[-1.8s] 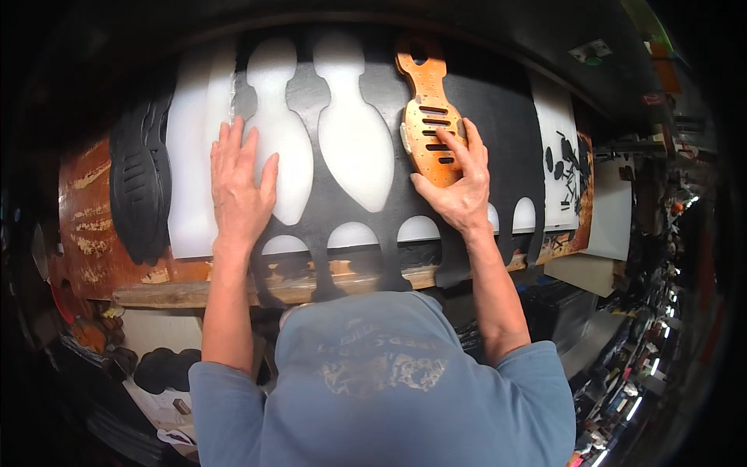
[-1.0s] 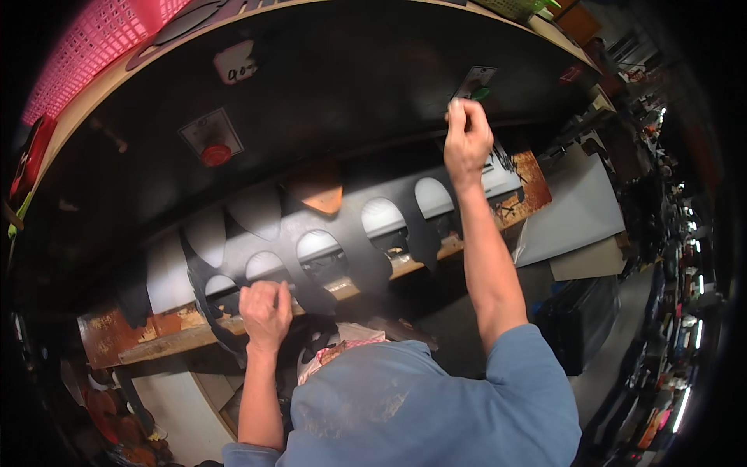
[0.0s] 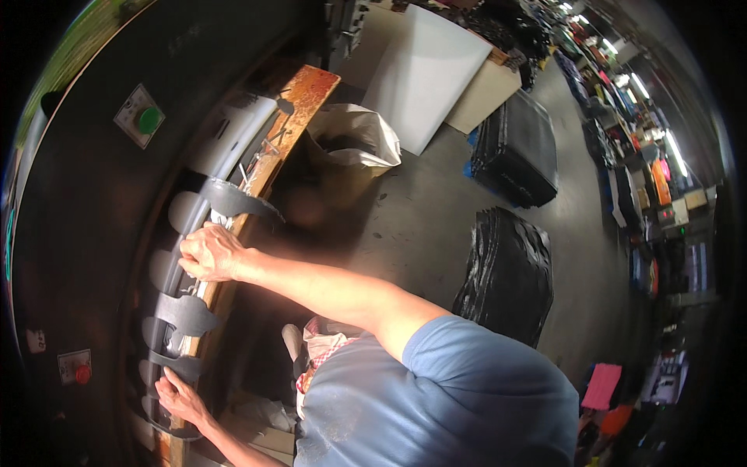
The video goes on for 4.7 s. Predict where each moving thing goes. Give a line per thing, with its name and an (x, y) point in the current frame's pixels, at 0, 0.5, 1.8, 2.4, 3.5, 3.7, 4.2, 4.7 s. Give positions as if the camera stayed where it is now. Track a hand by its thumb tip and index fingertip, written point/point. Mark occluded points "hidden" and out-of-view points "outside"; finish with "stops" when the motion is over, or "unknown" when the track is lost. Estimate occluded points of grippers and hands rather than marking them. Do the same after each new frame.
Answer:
orange sole-shaped cutting die: (136, 291) (133, 294) (128, 244) (153, 173) (169, 200) (177, 192) (208, 197) (155, 231)
black rubber sheet with cutouts: (173, 309) (161, 317) (169, 301) (159, 310) (136, 317) stops
black slotted rubber sole: hidden hidden (111, 271) (82, 265) (163, 312) (164, 317) stops
worn wooden sliding table with white board: (208, 292) (228, 323) (190, 372) stops
left hand: (166, 370)/(172, 384) (192, 377)/(193, 391) (154, 299)/(132, 283) (154, 304)/(137, 291) (137, 339)/(144, 328) (142, 349)/(145, 335) (143, 351)/(144, 336) (161, 353)/(164, 341)
right hand: (185, 262)/(199, 261) (148, 315)/(135, 275) (139, 255)/(126, 238) (158, 191)/(153, 168) (169, 203)/(164, 187) (189, 232)/(178, 190) (203, 178)/(200, 172) (157, 328)/(146, 321)

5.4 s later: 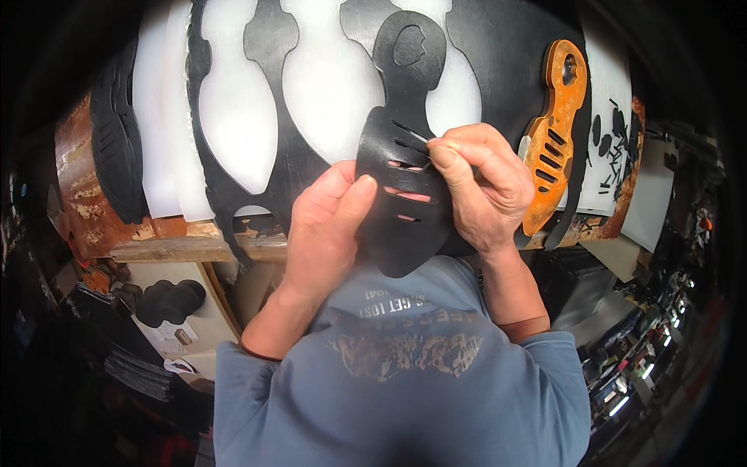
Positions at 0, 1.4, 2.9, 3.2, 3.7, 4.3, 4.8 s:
orange sole-shaped cutting die: (553, 138) (553, 138) (590, 145) (687, 184) (614, 143) (599, 156) (593, 160)
black slotted rubber sole: (404, 146) (370, 185) (116, 132) stops
black rubber scrap piece: hidden hidden hidden hidden (626, 91) (599, 98) (619, 110)
left hand: (367, 179)/(391, 168) (321, 227)/(363, 140) (347, 75)/(348, 30) (334, 73)/(339, 30) (319, 69)/(326, 33) (600, 139)/(625, 84) (597, 107)/(614, 100)
right hand: (429, 157)/(432, 152) (383, 146)/(377, 115) (585, 199)/(593, 138) (685, 253)/(684, 168) (640, 183)/(605, 129) (628, 257)/(585, 160) (627, 255)/(575, 161)

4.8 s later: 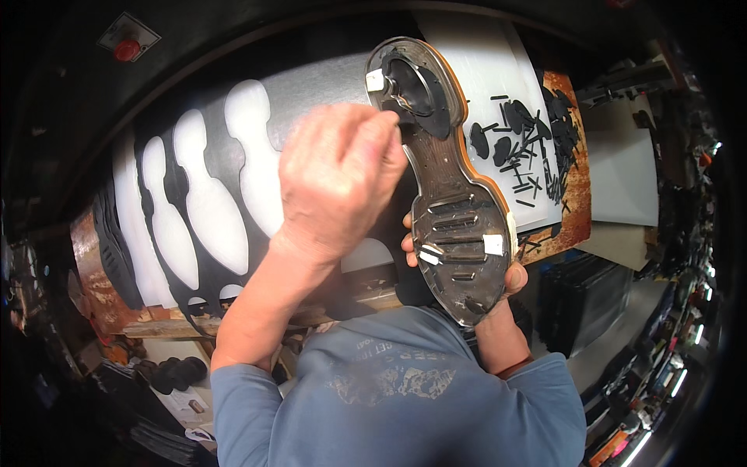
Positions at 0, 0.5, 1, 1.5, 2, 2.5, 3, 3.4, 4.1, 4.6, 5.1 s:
orange sole-shaped cutting die: (444, 184) (446, 189) (450, 191) (445, 196) (464, 197) (460, 188) (467, 189) (464, 191) (459, 185) (455, 180) (457, 220)
black rubber scrap piece: (426, 117) (437, 105) (435, 91) hidden hidden hidden hidden hidden hidden hidden hidden
thin black rubber strip: (430, 250) (432, 249) (431, 245) (428, 240) (444, 231) (444, 229) (438, 227) hidden hidden hidden hidden
left hand: (389, 134)/(389, 118) (425, 141)/(442, 113) (417, 122)/(438, 105) (423, 2)/outside (442, 140)/(453, 126) (423, 236)/(436, 219) (421, 230)/(423, 221) (424, 254)/(443, 240) (438, 248)/(436, 243) (433, 251)/(441, 240) (543, 146)/(557, 121)
right hand: (518, 275)/(432, 194) (509, 266)/(431, 197) (513, 262)/(426, 199) (504, 239)/(425, 196) (524, 229)/(443, 189) (532, 242)/(465, 199) (522, 233)/(449, 187) (520, 230)/(449, 190) (521, 234)/(457, 199) (525, 226)/(457, 189) (512, 223)/(452, 183)

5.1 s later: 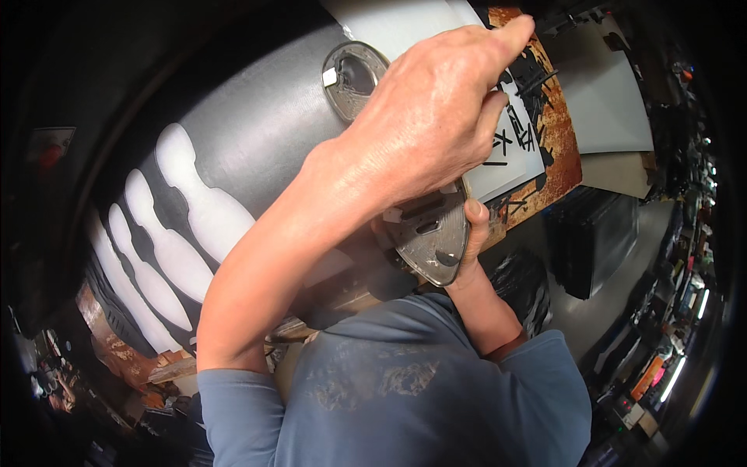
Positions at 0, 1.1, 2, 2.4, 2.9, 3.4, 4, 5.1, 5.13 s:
orange sole-shaped cutting die: (414, 204) (410, 178) (408, 207) (324, 148) (341, 159) (341, 159) (341, 139) (270, 146) (270, 147)
left hand: (487, 99)/(499, 62) (403, 156)/(413, 143) (482, 95)/(485, 66) (206, 141)/(202, 122) (218, 160)/(212, 140) (218, 160)/(212, 140) (212, 155)/(199, 131) (202, 165)/(190, 142) (201, 172)/(190, 150)
right hand: (476, 196)/(398, 165) (459, 202)/(393, 181) (463, 204)/(390, 169) (341, 220)/(368, 143) (407, 107)/(399, 74) (377, 57)/(370, 38) (364, 226)/(353, 154) (313, 223)/(280, 146) (321, 228)/(288, 148)

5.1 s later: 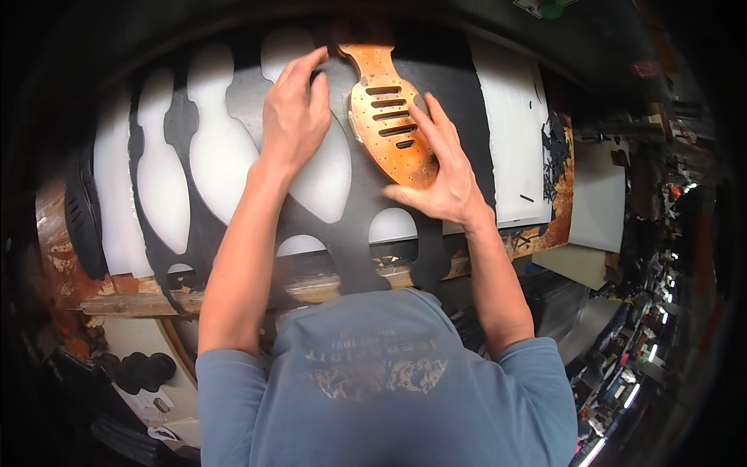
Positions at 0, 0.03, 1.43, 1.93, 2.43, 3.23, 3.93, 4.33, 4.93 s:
orange sole-shaped cutting die: (383, 105) (384, 106) hidden hidden (393, 164) (388, 96) (464, 130) (467, 138) (459, 138)
black rubber sheet with cutouts: (350, 181) (350, 181) (331, 226) (335, 234) (326, 216) (276, 160) stops
black slotted rubber sole: hidden hidden hidden hidden hidden hidden (442, 135) (426, 155) (325, 122)
worn wooden sliding table with white board: (327, 284) (327, 284) (332, 238) (327, 233) (330, 239) (325, 285) stops
left hand: (319, 80)/(326, 54) (318, 85)/(325, 59) (354, 246)/(353, 247) (347, 240)/(340, 239) (347, 247)/(341, 246) (345, 101)/(342, 74) (465, 225)/(441, 151) (378, 187)/(379, 175) (278, 159)/(266, 146)
right hand: (387, 188)/(406, 109) (392, 195)/(412, 114) (504, 214)/(504, 218) (445, 239)/(448, 240) (445, 246)/(450, 248) (388, 157)/(399, 95) (482, 171)/(456, 127) (488, 180)/(458, 133) (441, 202)/(462, 150)

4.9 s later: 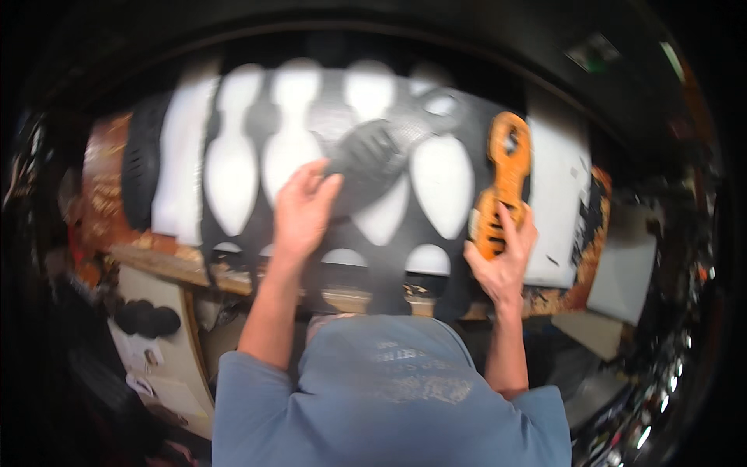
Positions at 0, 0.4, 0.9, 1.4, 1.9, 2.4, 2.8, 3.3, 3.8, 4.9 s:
orange sole-shaped cutting die: (502, 193) (506, 189) (510, 191) (500, 146) (500, 159) (500, 186) (503, 222) hidden hidden (498, 143)
black rubber sheet with cutouts: (338, 187) (338, 187) (338, 187) (338, 187) (338, 187) (338, 187) (380, 237) (380, 235) (371, 225) (380, 173)
black slotted rubber sole: (385, 149) (184, 128) (141, 166) stops
worn wooden sliding table with white board: (344, 292) (344, 292) (344, 292) (344, 292) (344, 292) (365, 286) (370, 266) (376, 266) (370, 273) (346, 296)
left hand: (337, 175)/(328, 159) (155, 159)/(150, 155) (205, 157)/(193, 142) (211, 154)/(200, 139) (208, 155)/(199, 139) (385, 284)/(385, 286) (375, 268)/(370, 275) (373, 257)/(364, 264) (375, 261)/(366, 266) (462, 145)/(464, 121)
right hand: (473, 247)/(503, 203) (482, 245)/(508, 202) (482, 251)/(512, 207) (481, 196)/(498, 150) (481, 222)/(517, 178) (485, 212)/(518, 172) (586, 199)/(585, 197) (495, 268)/(497, 271) (505, 265)/(506, 267) (480, 195)/(512, 150)

